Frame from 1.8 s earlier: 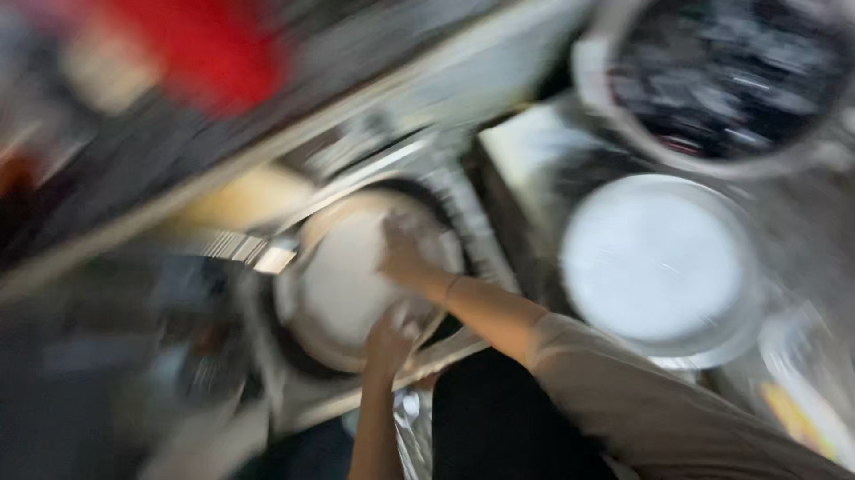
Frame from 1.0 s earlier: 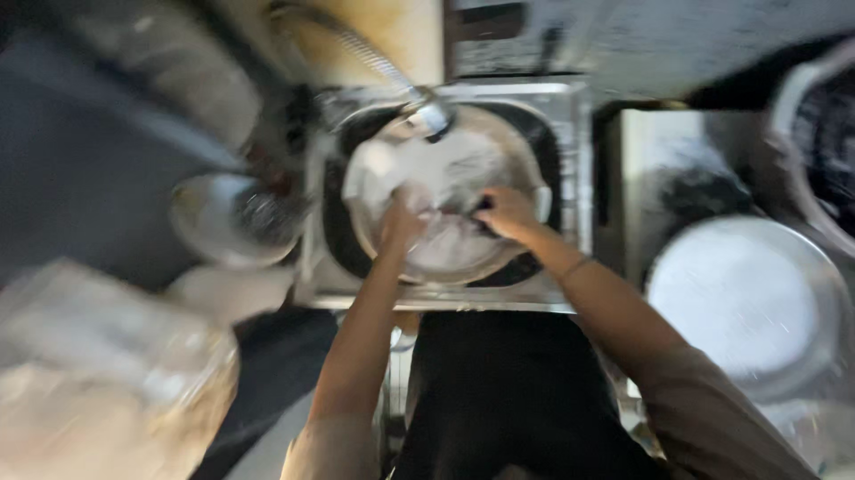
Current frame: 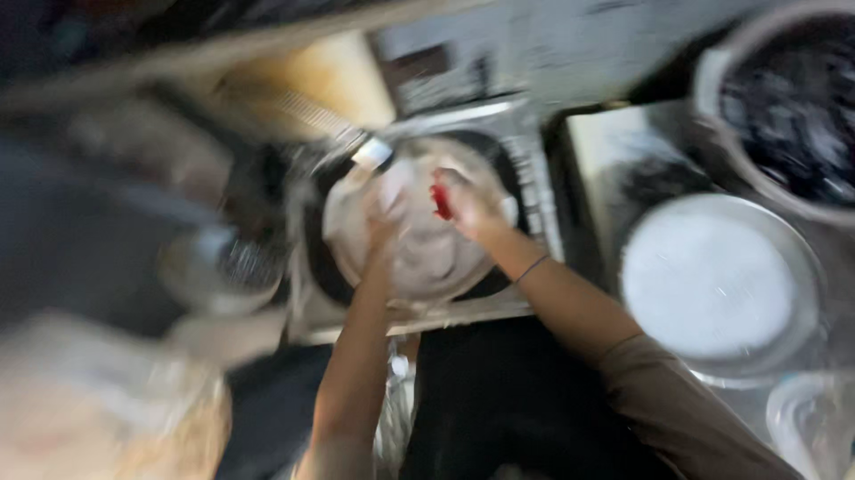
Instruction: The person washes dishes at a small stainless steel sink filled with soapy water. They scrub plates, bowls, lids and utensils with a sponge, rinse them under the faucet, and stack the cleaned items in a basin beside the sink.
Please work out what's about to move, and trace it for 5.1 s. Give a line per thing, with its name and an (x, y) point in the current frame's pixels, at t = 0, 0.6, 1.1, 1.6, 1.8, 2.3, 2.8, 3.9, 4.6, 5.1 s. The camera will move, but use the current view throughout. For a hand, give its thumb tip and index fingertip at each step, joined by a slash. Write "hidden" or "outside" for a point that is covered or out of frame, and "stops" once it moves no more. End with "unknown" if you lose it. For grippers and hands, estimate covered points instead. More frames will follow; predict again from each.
soapy pale sponge: (391, 191) (397, 216) (378, 219) (378, 217) (389, 233) (392, 234) (423, 212) (427, 200) (400, 225) (370, 237)
small red and black dish: (441, 201) (398, 211) (410, 232) (673, 100) (763, 103) hidden hidden hidden hidden hidden
small red and black dish: hidden hidden hidden hidden hidden hidden (417, 197) (420, 191) (764, 116) hidden
left hand: (410, 213)/(394, 180) (395, 223)/(377, 206) (408, 225)/(402, 217) (395, 227)/(387, 221) (396, 242)/(388, 236) (406, 248)/(399, 241) (419, 204)/(405, 198) (424, 207)/(418, 194) (412, 237)/(402, 226) (384, 248)/(365, 238)
right hand: (435, 162)/(422, 173) (382, 175)/(372, 187) (401, 194)/(382, 201) (668, 113)/(663, 95) (751, 90)/(770, 57) (406, 237)/(403, 229) (414, 186)/(398, 194) (417, 168)/(399, 184) (814, 86)/(788, 80) (435, 210)/(445, 179)

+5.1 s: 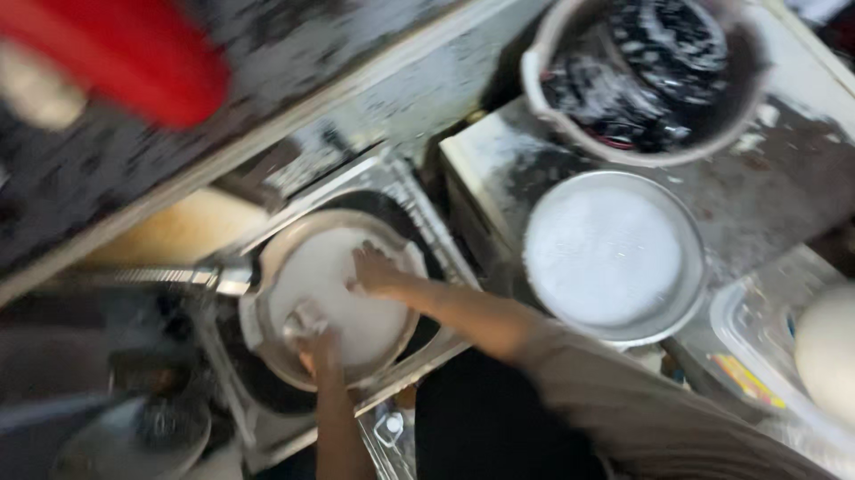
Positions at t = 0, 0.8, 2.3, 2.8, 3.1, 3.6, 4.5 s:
soapy pale sponge: (305, 320) (309, 307) (357, 304) (315, 310) (346, 275) (303, 299) (308, 330)
small red and black dish: hidden (355, 294) (376, 303) (363, 299) (359, 290) (329, 297) (324, 274)
left hand: (322, 325)/(301, 323) (334, 302)/(300, 293) (376, 299)/(337, 274) (333, 289)/(284, 289) (357, 288)/(311, 264) (316, 294)/(308, 295) (305, 311)/(301, 309)
right hand: (350, 277)/(349, 243) (327, 284)/(326, 282) (359, 294)/(353, 270) (354, 284)/(357, 275) (331, 254)/(327, 263) (313, 272)/(303, 279) (327, 266)/(325, 262)

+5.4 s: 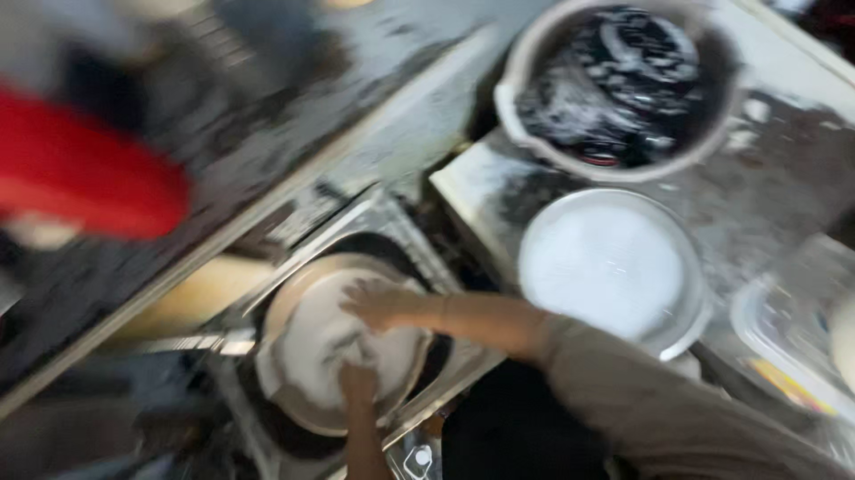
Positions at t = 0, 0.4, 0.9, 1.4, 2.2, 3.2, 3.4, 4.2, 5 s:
soapy pale sponge: (353, 352) (325, 356) (319, 321) (334, 313) (336, 313) (293, 383) (324, 355) (276, 348) (318, 368)
small black dish: hidden (322, 352) (320, 330) (321, 329) (514, 115) hidden hidden hidden hidden
metal spoon: hidden hidden hidden hidden hidden hidden hidden (301, 344) (595, 104)
left hand: (356, 345)/(339, 343) (345, 338)/(320, 337) (328, 321)/(295, 309) (328, 315)/(300, 308) (343, 311)/(337, 301) (306, 369)/(273, 370) (334, 348)/(315, 353) (283, 318)/(282, 323) (322, 345)/(323, 348)
right hand: (367, 318)/(347, 302) (335, 355)/(334, 349) (291, 315)/(287, 323) (298, 317)/(283, 333) (537, 145)/(532, 113) (357, 368)/(335, 341) (367, 343)/(354, 325) (314, 357)/(316, 360) (606, 121)/(600, 116)

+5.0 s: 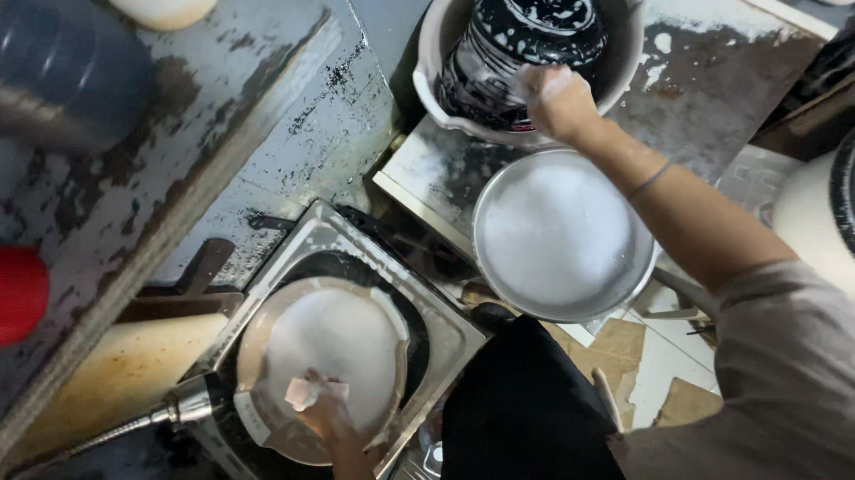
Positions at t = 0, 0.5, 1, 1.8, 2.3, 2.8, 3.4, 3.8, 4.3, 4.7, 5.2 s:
soapy pale sponge: (311, 392) (311, 413) (302, 397) (254, 412) (256, 402) (292, 429) (343, 383) (315, 381) (269, 393) (303, 366) (261, 419)
metal spoon: hidden hidden (327, 375) (284, 387) (305, 367) (455, 60) hidden hidden hidden hidden hidden
metal spoon: hidden hidden hidden hidden hidden hidden hidden hidden (299, 375) (299, 384) (367, 287)
left hand: (310, 368)/(312, 371) (319, 393)/(298, 393) (318, 384)/(305, 382) (237, 381)/(224, 387) (246, 381)/(234, 384) (296, 404)/(291, 404) (339, 380)/(334, 378) (303, 362)/(300, 361) (248, 375)/(246, 377) (284, 364)/(281, 364) (255, 402)/(260, 398)
right hand: (518, 97)/(512, 92) (332, 295)/(332, 290) (329, 368)/(316, 364) (292, 374)/(278, 371) (334, 367)/(317, 365) (475, 96)/(468, 105) (324, 287)/(318, 283) (339, 362)/(337, 353) (307, 375)/(306, 374) (291, 371)/(284, 376) (374, 282)/(370, 289)

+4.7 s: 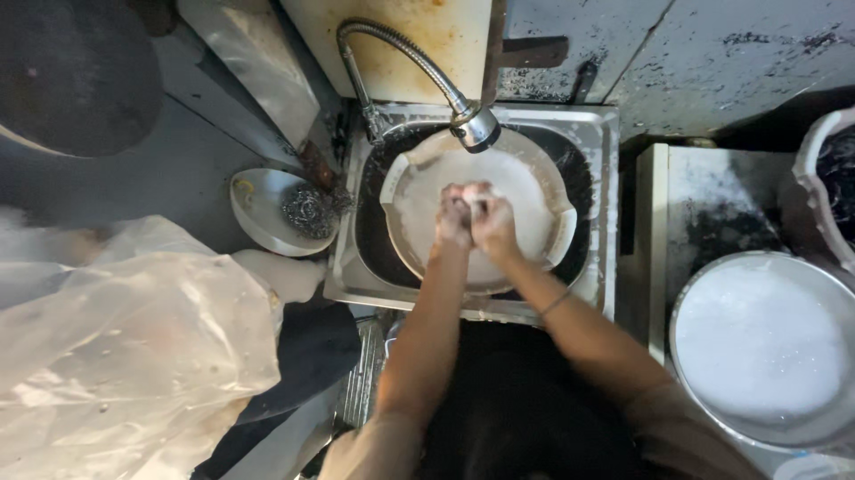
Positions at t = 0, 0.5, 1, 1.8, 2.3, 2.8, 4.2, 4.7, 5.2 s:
soapy pale sponge: (469, 197) (398, 192) (394, 229) (440, 219) (443, 213) (412, 172) (448, 238) (428, 200) (447, 174)
metal spoon: (468, 204) (602, 208) hidden hidden hidden hidden hidden hidden hidden
metal fork: hidden hidden hidden hidden (488, 231) (460, 195) hidden hidden hidden
metal spoon: hidden hidden hidden hidden hidden hidden hidden (479, 228) (478, 191)
left hand: (464, 180)/(457, 178) (410, 178)/(410, 179) (409, 215)/(411, 218) (454, 220)/(444, 206) (455, 206)/(439, 195) (436, 159)/(421, 155) (456, 239)/(444, 220) (460, 199)/(451, 189) (466, 167)/(448, 150)
right hand: (474, 190)/(468, 188) (610, 211)/(602, 211) outside (465, 234)/(470, 219) (506, 203)/(501, 192) (474, 227)/(467, 220) (484, 210)/(482, 202) (479, 218)/(483, 206) (471, 190)/(473, 194)

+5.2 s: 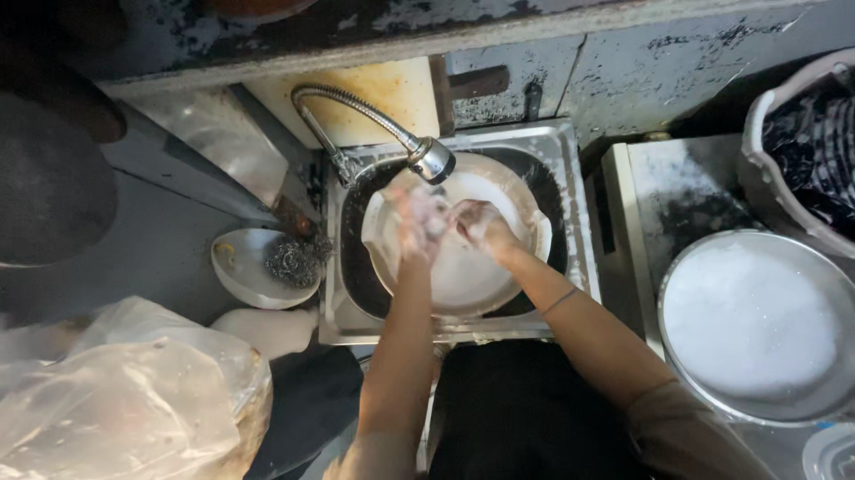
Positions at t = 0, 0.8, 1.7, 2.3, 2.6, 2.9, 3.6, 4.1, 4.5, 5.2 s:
soapy pale sponge: (419, 204) (448, 253) (402, 245) (416, 236) (419, 210) (424, 210) (392, 219) (392, 259) (396, 251) (419, 220)
metal spoon: (450, 216) (775, 110) hidden hidden hidden hidden hidden hidden hidden hidden
long metal utensil: hidden hidden hidden (455, 199) (459, 218) (488, 218) (604, 161) (834, 89) hidden hidden
left hand: (436, 195)/(418, 182) (467, 259)/(454, 236) (418, 245)/(391, 230) (443, 227)/(426, 216) (415, 188)/(413, 188) (443, 190)/(446, 188) (400, 206)/(394, 204) (405, 243)/(401, 238) (399, 246)/(398, 234) (429, 207)/(435, 203)
right hand: (443, 216)/(446, 220) (778, 103)/(771, 97) (440, 262)/(439, 254) (455, 204)/(453, 203) (459, 214)/(452, 213) (477, 213)/(472, 202) (607, 225)/(604, 217) (795, 98)/(757, 78) (438, 254)/(437, 227) (467, 209)/(461, 204)

